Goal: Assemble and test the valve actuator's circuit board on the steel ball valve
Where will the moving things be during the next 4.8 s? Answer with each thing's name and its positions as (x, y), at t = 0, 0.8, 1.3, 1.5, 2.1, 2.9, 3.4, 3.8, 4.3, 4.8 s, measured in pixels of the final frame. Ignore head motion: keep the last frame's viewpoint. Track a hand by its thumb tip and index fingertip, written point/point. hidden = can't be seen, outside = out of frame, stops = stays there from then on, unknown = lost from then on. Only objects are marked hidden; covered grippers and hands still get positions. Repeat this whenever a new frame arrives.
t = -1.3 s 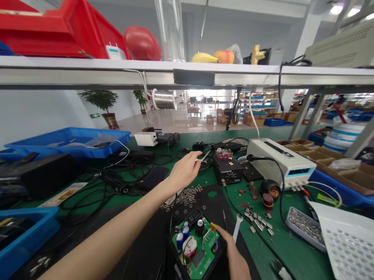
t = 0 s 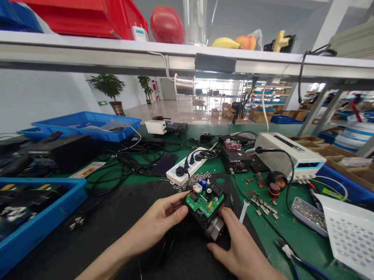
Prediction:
valve actuator with green circuit board on steel ball valve: (206, 208) (193, 211) (193, 211) (193, 212) (195, 216) (198, 238) (196, 232) stops
left hand: (193, 215)/(198, 192) (183, 193)/(191, 195) (183, 192)/(190, 197) (183, 192)/(190, 196) (189, 207)/(194, 192) (196, 266)/(190, 211) (194, 267)/(188, 211) stops
right hand: (217, 244)/(215, 209) (222, 235)/(217, 234) (216, 236)/(214, 246) (215, 237)/(215, 248) (224, 227)/(224, 238) (209, 219)/(211, 216) (203, 228)/(197, 229) (207, 228)/(199, 230) stops

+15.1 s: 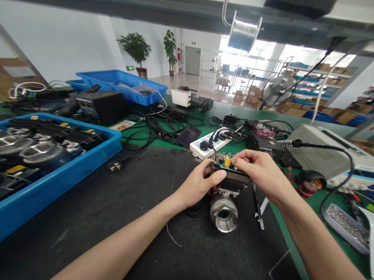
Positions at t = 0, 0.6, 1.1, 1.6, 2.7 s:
valve actuator with green circuit board on steel ball valve: (226, 189) (226, 189) (227, 189) (226, 189) (224, 180)
left hand: (226, 172)/(223, 167) (226, 172)/(222, 169) (226, 173)/(223, 168) (226, 173)/(222, 170) (219, 164)/(220, 168)

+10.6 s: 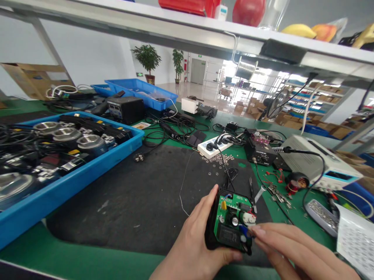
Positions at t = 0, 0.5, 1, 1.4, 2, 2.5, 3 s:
thin L-shaped hex key: hidden (262, 226) (257, 213) (249, 208) (243, 206) (244, 207) (251, 212)

